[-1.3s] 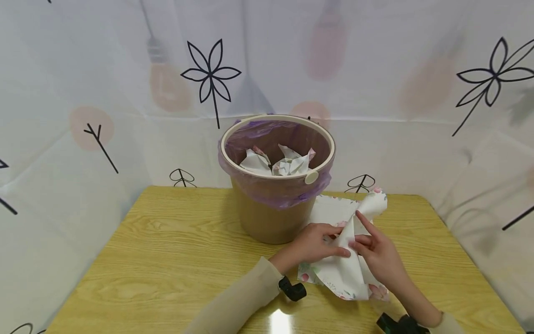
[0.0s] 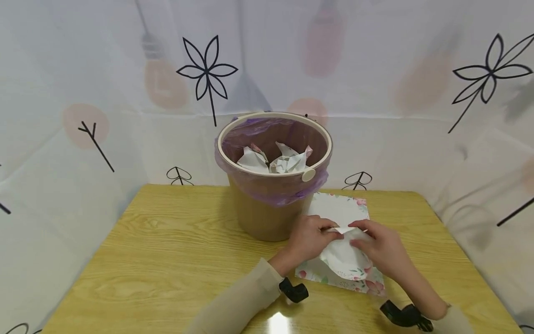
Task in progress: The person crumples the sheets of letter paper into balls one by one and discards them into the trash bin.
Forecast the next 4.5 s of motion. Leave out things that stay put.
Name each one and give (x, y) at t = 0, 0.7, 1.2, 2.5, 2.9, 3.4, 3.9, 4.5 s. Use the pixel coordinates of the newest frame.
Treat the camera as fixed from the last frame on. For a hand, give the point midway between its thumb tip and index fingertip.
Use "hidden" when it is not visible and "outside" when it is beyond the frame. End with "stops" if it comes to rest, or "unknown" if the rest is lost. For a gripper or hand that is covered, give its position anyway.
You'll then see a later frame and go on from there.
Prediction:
floral letter paper: (345, 252) (347, 249) (346, 250) (341, 251) (339, 225) (345, 236) (345, 236) (346, 231)
left hand: (351, 233) (349, 245) (351, 233) (353, 232) (348, 225) (352, 236) (346, 230) (357, 237)

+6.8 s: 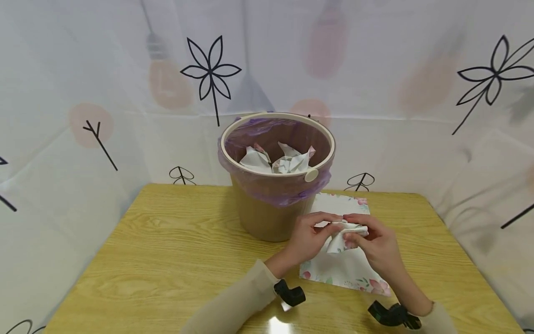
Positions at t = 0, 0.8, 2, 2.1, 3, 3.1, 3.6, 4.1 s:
floral letter paper: (343, 234) (343, 241) (361, 228) (360, 228) (348, 237) (348, 237) (347, 240) (349, 235)
right hand: (354, 228) (352, 232) (375, 230) (371, 231) (363, 235) (362, 234) (364, 232) (370, 231)

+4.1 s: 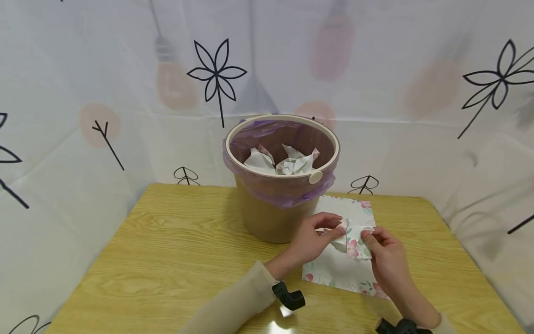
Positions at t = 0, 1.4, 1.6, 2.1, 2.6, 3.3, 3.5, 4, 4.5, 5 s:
floral letter paper: (353, 238) (346, 235) (344, 236) (342, 241) (340, 244) (353, 239) (357, 238) (365, 234) stops
left hand: (352, 227) (355, 235) (353, 237) (350, 237) (350, 243) (323, 235) (308, 234) (253, 204) (223, 158) (240, 158)
right hand: (373, 234) (362, 234) (357, 229) (351, 236) (352, 239) (367, 235) (371, 234) (381, 231) (383, 231) (385, 227)

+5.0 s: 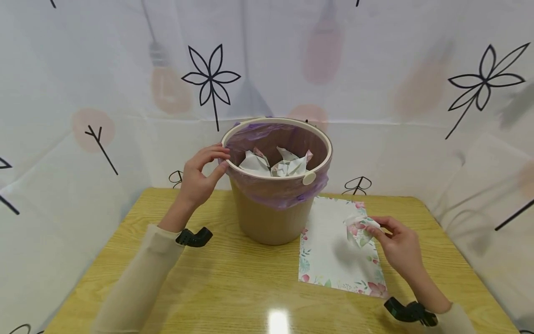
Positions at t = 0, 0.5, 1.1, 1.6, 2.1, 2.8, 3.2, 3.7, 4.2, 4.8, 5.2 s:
floral letter paper: (360, 230) (363, 211) (362, 168) (351, 136) (322, 116) (289, 131) (290, 148) stops
left hand: (235, 161) (235, 160) (234, 160) (235, 160) (235, 160) (235, 159) (234, 159) (235, 159) (234, 161) (223, 177) (250, 214)
right hand: (378, 226) (380, 207) (380, 162) (367, 129) (335, 108) (295, 121) (291, 122) (294, 128) (309, 122) (358, 138) (370, 176)

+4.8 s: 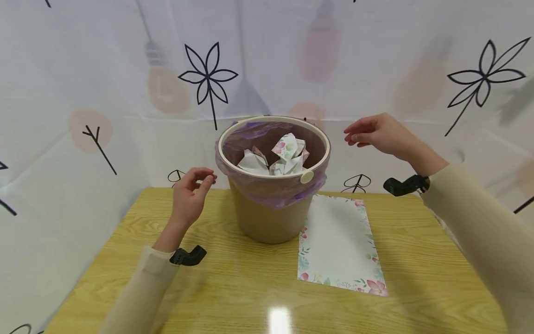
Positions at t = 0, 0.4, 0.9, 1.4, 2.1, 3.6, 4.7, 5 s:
left hand: (220, 176) (248, 213) (282, 247) (306, 264) (319, 258) (339, 235) (349, 233) (347, 231)
right hand: (356, 136) (368, 174) (361, 217) (354, 228) (358, 236) (352, 237) (354, 235) (357, 227)

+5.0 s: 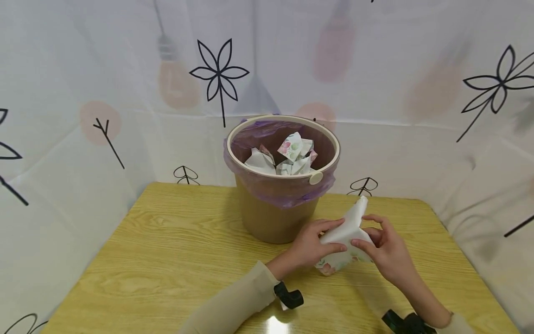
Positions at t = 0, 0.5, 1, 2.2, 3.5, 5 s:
floral letter paper: (345, 240) (347, 238) (347, 238) (358, 250) (344, 235) (341, 232)
right hand: (365, 230) (364, 234) (375, 236) (385, 250) (358, 234) (360, 239)

